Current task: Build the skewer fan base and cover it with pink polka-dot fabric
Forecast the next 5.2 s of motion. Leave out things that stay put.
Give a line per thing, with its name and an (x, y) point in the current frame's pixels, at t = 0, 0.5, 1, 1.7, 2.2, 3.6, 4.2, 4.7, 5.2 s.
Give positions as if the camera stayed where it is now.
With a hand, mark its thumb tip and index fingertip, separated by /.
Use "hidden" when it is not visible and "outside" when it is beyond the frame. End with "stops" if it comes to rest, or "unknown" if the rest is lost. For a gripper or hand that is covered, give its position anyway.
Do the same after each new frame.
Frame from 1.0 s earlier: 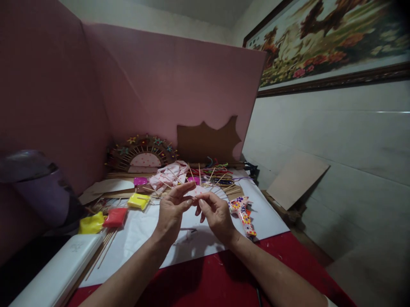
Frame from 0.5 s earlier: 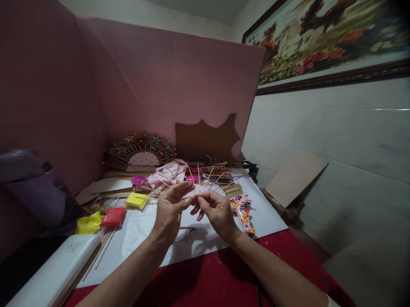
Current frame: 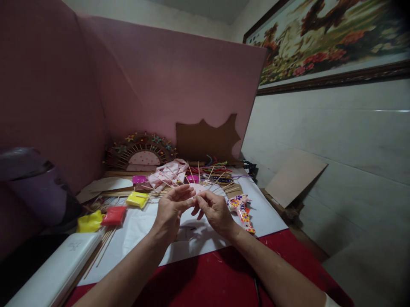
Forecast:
skewer fan base covered in pink polka-dot fabric: (198, 188) (198, 188) (198, 188) (198, 188) (198, 188) (194, 189) (192, 175) (204, 178) (199, 179)
left hand: (195, 200)/(189, 187) (194, 201)/(189, 188) (195, 200)/(192, 188) (194, 202)/(189, 190) (193, 205)/(188, 195) (177, 190)/(179, 191) (168, 186)/(166, 182) (175, 186)/(174, 183) (190, 188)/(193, 184)
right hand: (197, 198)/(194, 203) (197, 199)/(194, 205) (196, 201)/(194, 207) (195, 201)/(193, 205) (202, 193)/(201, 199) (208, 192)/(207, 197) (199, 191)/(197, 194) (216, 177)/(207, 188) (208, 184)/(200, 193)

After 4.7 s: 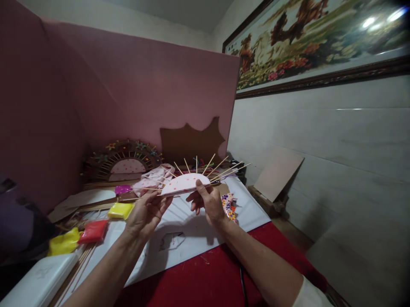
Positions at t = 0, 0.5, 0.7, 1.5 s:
skewer fan base covered in pink polka-dot fabric: (186, 182) (179, 184) (170, 181) (106, 182)
left hand: (159, 193)/(158, 190) (173, 194)/(177, 190) (166, 188)/(165, 183) (107, 190)/(98, 186)
right hand: (198, 181)/(192, 192) (192, 188)/(184, 198) (183, 195)/(180, 201) (176, 169)/(177, 166)

